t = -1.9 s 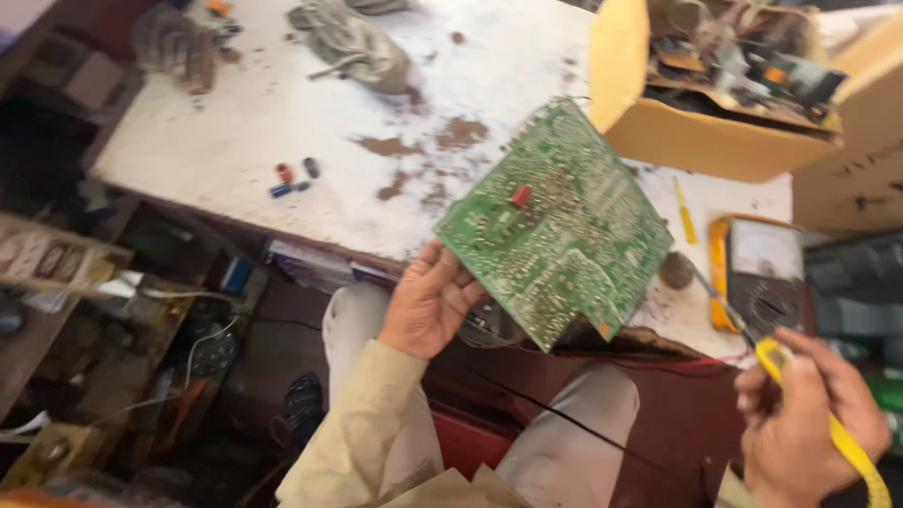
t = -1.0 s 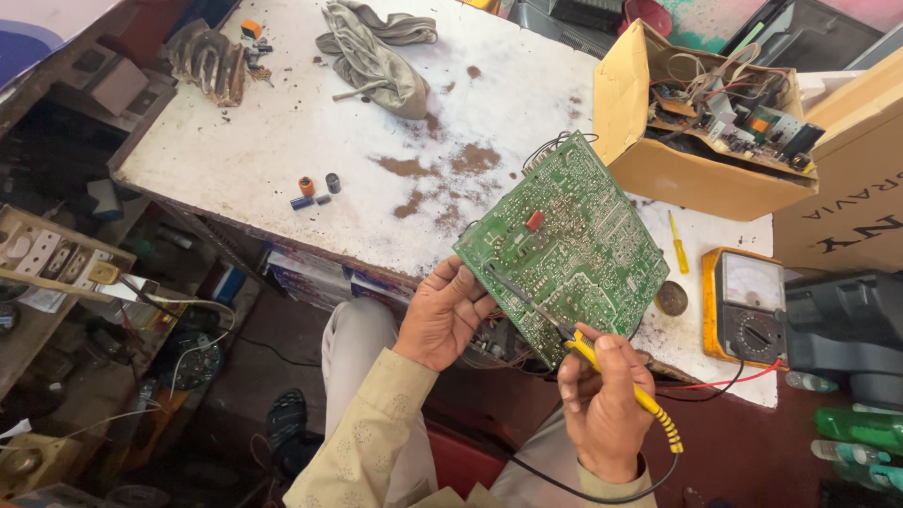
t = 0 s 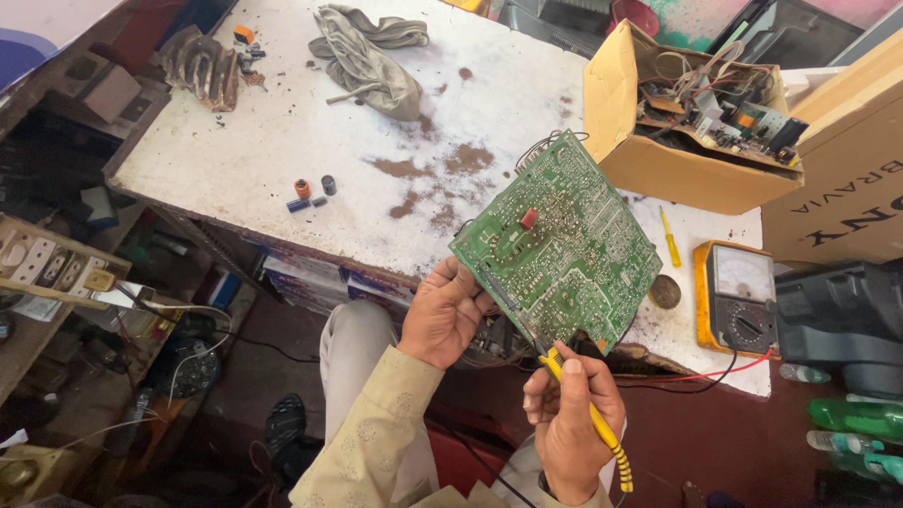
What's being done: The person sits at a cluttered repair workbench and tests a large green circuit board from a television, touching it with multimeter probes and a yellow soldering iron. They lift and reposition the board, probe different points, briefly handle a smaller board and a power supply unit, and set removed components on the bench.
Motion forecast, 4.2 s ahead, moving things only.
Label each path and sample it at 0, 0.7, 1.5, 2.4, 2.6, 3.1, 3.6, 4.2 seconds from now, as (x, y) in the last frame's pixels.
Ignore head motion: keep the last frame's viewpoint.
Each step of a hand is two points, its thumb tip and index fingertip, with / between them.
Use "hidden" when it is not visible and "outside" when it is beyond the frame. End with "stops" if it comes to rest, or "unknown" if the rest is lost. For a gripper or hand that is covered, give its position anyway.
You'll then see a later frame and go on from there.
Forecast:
yellow soldering iron: (555, 364) (576, 345) (587, 319) (582, 316) (580, 316) (577, 315) (579, 311) (664, 371)
left hand: (468, 267)/(471, 270) (461, 268)/(467, 257) (464, 266)/(478, 260) (469, 259)/(480, 251) stops
right hand: (576, 363)/(558, 348) (600, 340)/(575, 332) (606, 310)/(581, 305) (600, 307)/(577, 300) (601, 308)/(577, 302) (600, 308)/(573, 302) (599, 300)/(569, 297) (681, 360)/(659, 364)

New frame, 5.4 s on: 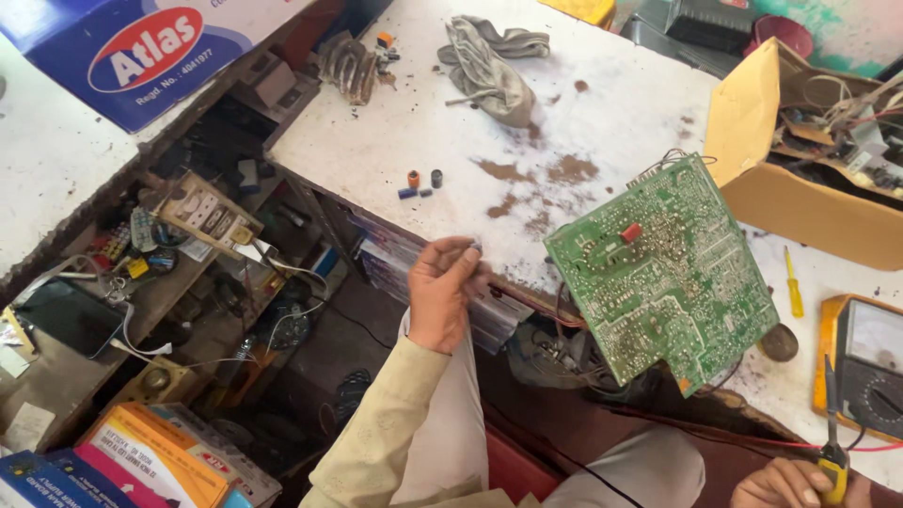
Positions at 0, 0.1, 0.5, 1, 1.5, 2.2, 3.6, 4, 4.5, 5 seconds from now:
large green circuit board: (662, 274) (662, 274) (662, 274) (658, 270) (669, 245) (763, 237) (809, 206) (808, 205) (805, 207) (787, 210)
yellow soldering iron: (834, 473) (839, 470) (838, 460) (628, 310) (768, 291) outside outside outside outside outside
small dark capacitor: (476, 247) (452, 230) (439, 221) (422, 209) stops
left hand: (469, 251)/(466, 241) (451, 235)/(447, 227) (433, 222)/(423, 201) (557, 277)/(554, 239) (615, 311)/(635, 208) (635, 301)/(662, 211) (624, 326)/(632, 260) (622, 253)/(632, 217) (709, 303)/(739, 280) (760, 325)/(756, 240)
right hand: (859, 486)/(831, 487) (866, 482)/(835, 478) outside/(855, 467) (581, 344)/(604, 310) (704, 313)/(727, 288) (859, 219)/(893, 179) outside outside outside outside

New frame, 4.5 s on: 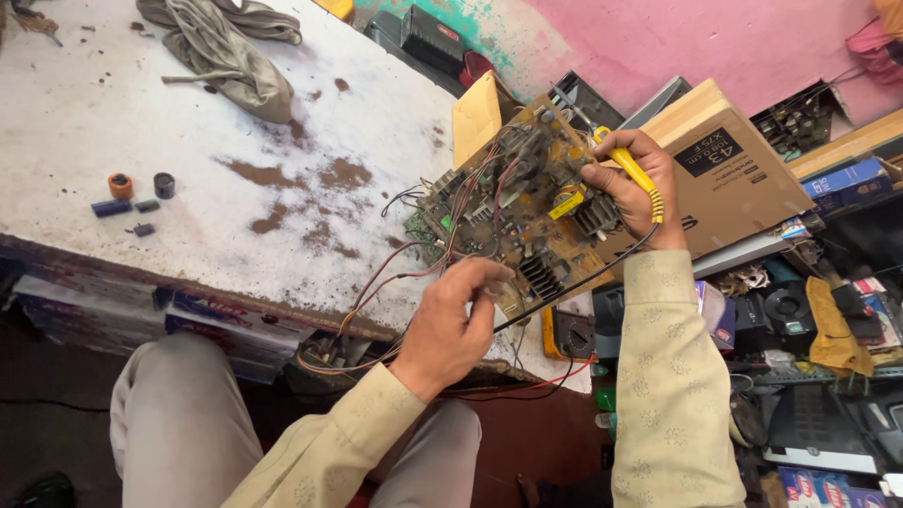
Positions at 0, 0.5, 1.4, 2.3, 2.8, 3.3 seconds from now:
large green circuit board: (522, 207) (513, 211) (518, 211) (511, 214) (509, 212) (462, 249)
yellow soldering iron: (610, 144) (604, 151) (606, 153) (605, 156) (603, 154) (566, 241)
left hand: (482, 295)/(500, 272) (509, 302)/(498, 236) (522, 322)/(510, 247) (512, 319)/(504, 238) (514, 308)/(504, 242) (480, 287)/(494, 269)
right hand: (586, 171)/(599, 151) (580, 180)/(593, 161) (586, 185)/(600, 167) (584, 189)/(598, 172) (582, 190)/(596, 172) (521, 276)/(539, 265)

